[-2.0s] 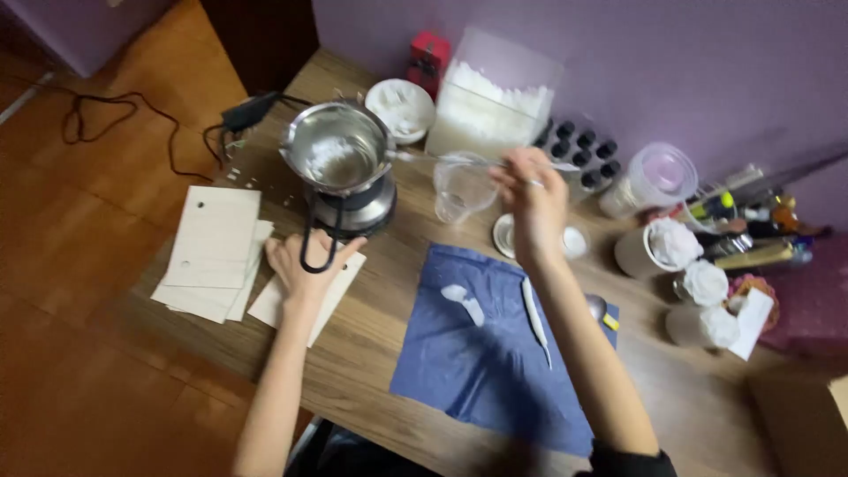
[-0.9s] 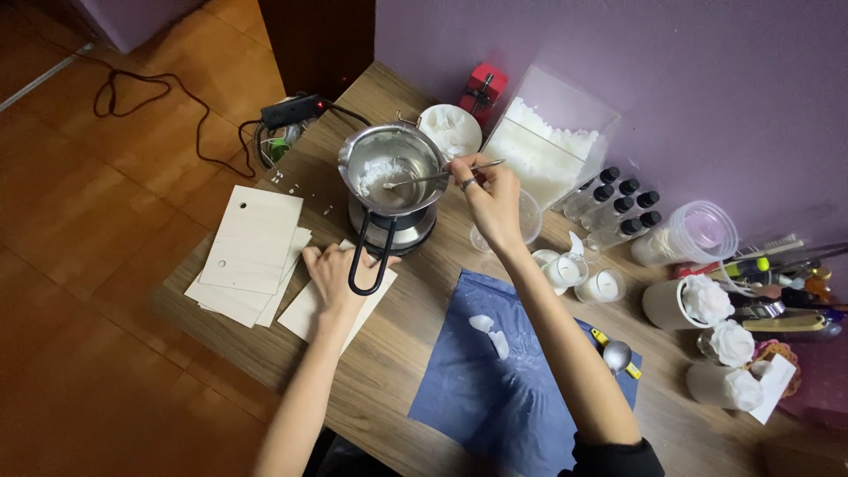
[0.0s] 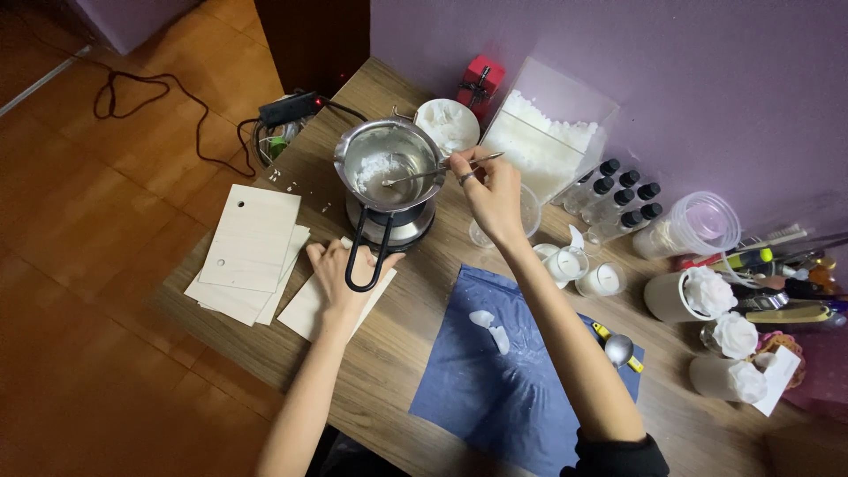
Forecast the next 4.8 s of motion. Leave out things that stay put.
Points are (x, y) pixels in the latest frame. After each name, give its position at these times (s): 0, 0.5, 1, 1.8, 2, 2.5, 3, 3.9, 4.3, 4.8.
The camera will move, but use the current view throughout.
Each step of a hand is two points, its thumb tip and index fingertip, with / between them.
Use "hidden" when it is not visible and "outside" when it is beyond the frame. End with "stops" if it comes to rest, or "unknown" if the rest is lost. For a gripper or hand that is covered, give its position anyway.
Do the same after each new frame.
thin metal spatula tool: (443, 170) (442, 169) (446, 168) (450, 168) (452, 170) (442, 171) (552, 251) (568, 325) (567, 322) (560, 317)
left hand: (399, 256)/(370, 269) (396, 256)/(370, 267) (349, 251)/(376, 262) (328, 237)/(373, 276) (367, 271)/(389, 296) (474, 328)/(480, 308) (480, 326)/(487, 310) stops
right hand: (453, 158)/(448, 167) (454, 156)/(449, 165) (457, 153)/(448, 163) (461, 157)/(449, 165) (466, 157)/(453, 164) (471, 160)/(453, 165) (591, 254)/(576, 254) (590, 319)/(573, 325) (581, 312)/(566, 320) (571, 304)/(558, 313)

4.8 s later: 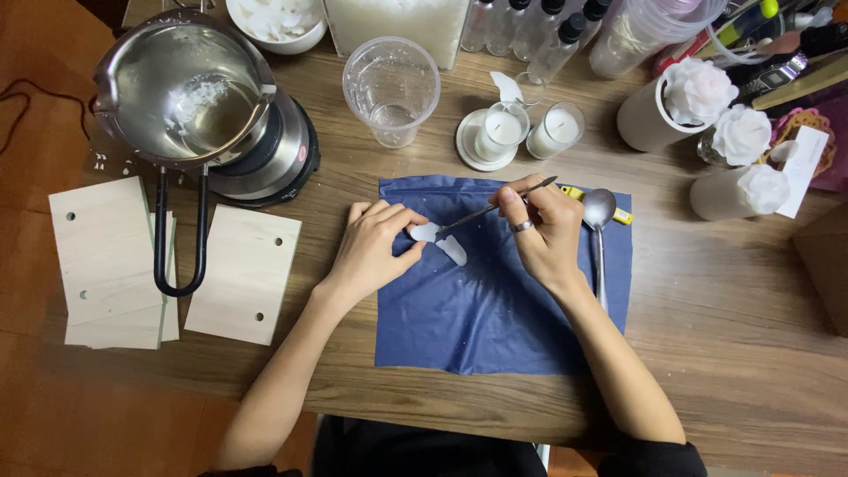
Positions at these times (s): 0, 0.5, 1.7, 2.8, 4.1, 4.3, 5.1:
thin metal spatula tool: (496, 207) (482, 208) (468, 215) (465, 216) (530, 216) (564, 210) (516, 232)
right hand: (503, 186)/(494, 203) (481, 191)/(477, 205) (464, 198)/(464, 209) (455, 203)/(456, 215) (499, 190)/(500, 205) (546, 206)/(540, 225) (464, 257)/(466, 236)

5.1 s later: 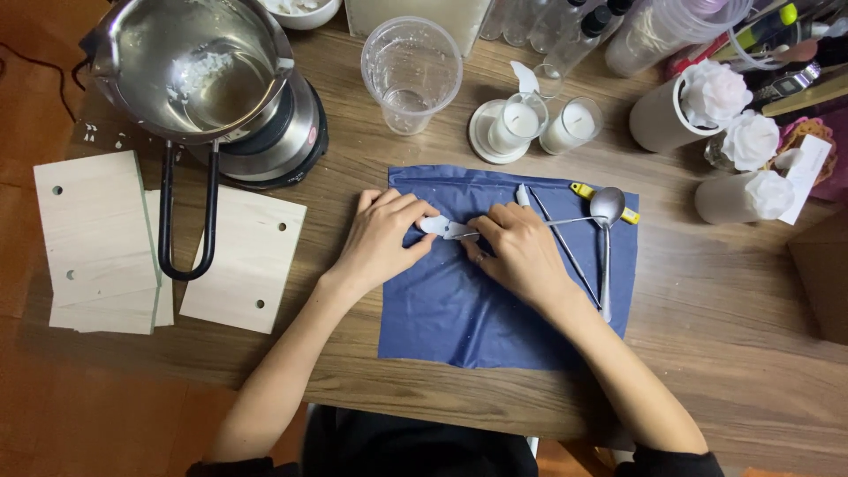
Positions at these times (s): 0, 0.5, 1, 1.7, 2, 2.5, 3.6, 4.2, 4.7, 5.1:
thin metal spatula tool: (525, 227) (526, 221) (525, 220) (524, 219) (523, 218) (521, 218) (555, 197) outside (254, 24) (336, 13)
right hand: (471, 250)/(475, 229) (467, 245)/(474, 227) (466, 243)/(474, 229) (464, 243)/(478, 231) (462, 244)/(478, 232) (463, 241)/(481, 235) (499, 189)/(494, 181) outside outside/(259, 16) outside

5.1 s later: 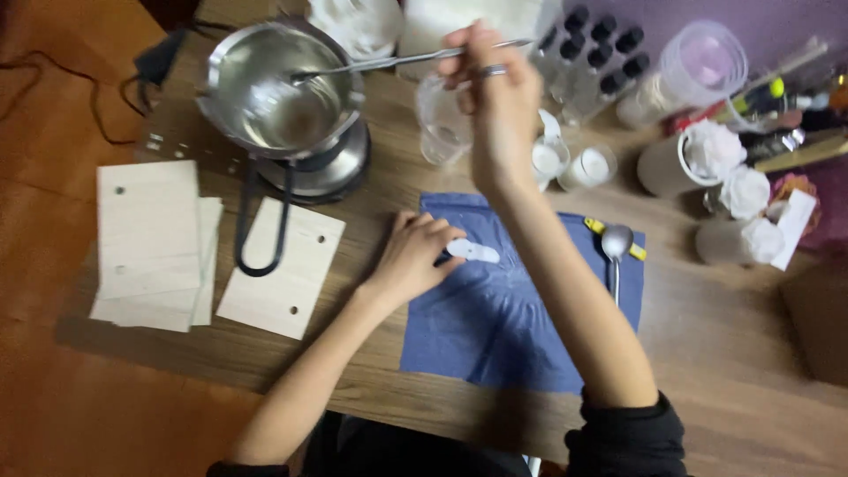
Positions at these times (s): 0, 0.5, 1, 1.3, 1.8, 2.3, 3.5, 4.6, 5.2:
thin metal spatula tool: (412, 60) (582, 214) (553, 228) (547, 232) (542, 240) (541, 247) (541, 247) (550, 237) (550, 238)
right hand: (481, 25)/(451, 42) (634, 191)/(610, 202) (573, 211)/(557, 236) (567, 219)/(547, 234) (556, 233)/(540, 245) (550, 243)/(536, 253) (548, 242)/(535, 253) (583, 219)/(562, 235) (583, 224)/(564, 241)

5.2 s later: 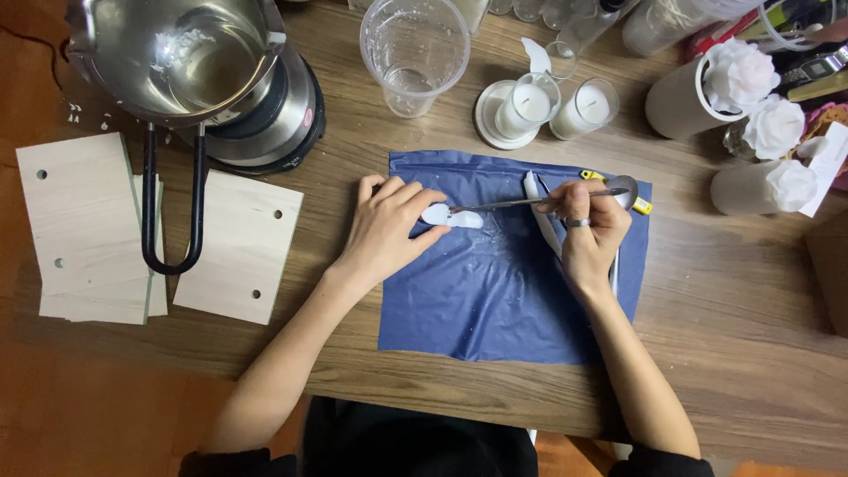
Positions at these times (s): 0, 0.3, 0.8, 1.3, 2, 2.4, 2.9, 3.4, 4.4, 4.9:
thin metal spatula tool: (538, 200) (537, 201) (538, 202) (539, 201) (551, 197) (536, 46) outside outside (538, 216) (527, 224)
right hand: (576, 182)/(555, 202) (575, 181)/(553, 201) (578, 184)/(556, 201) (579, 184)/(555, 203) (592, 178)/(571, 193) (652, 55)/(601, 59) outside outside (572, 199)/(546, 221) (557, 217)/(529, 227)

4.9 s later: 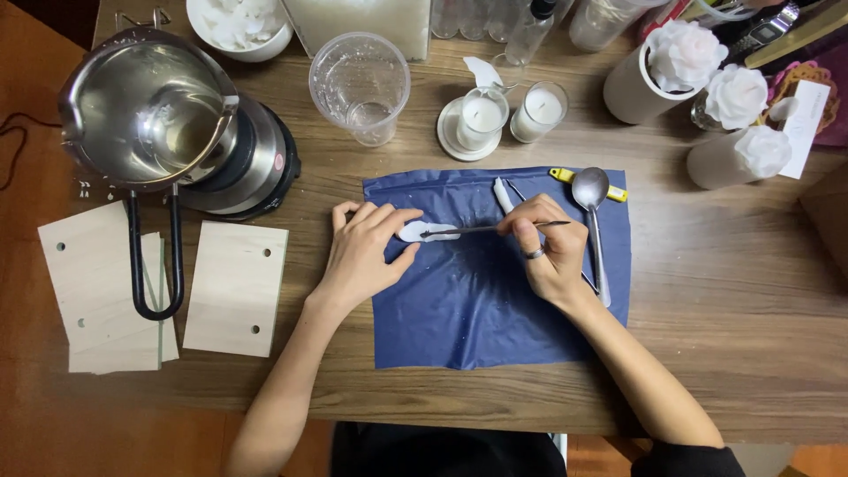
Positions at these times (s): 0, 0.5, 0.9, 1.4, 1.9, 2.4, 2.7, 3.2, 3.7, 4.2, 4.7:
thin metal spatula tool: (494, 228) (494, 238) (496, 250) (507, 244) (531, 223) (507, 229) (505, 231) (500, 229) stops
right hand: (518, 218)/(498, 230) (514, 238)/(497, 244) (512, 257)/(495, 259) (531, 253)/(510, 251) (482, 212)/(482, 206) (447, 245)/(448, 221) (444, 247)/(445, 226) stops

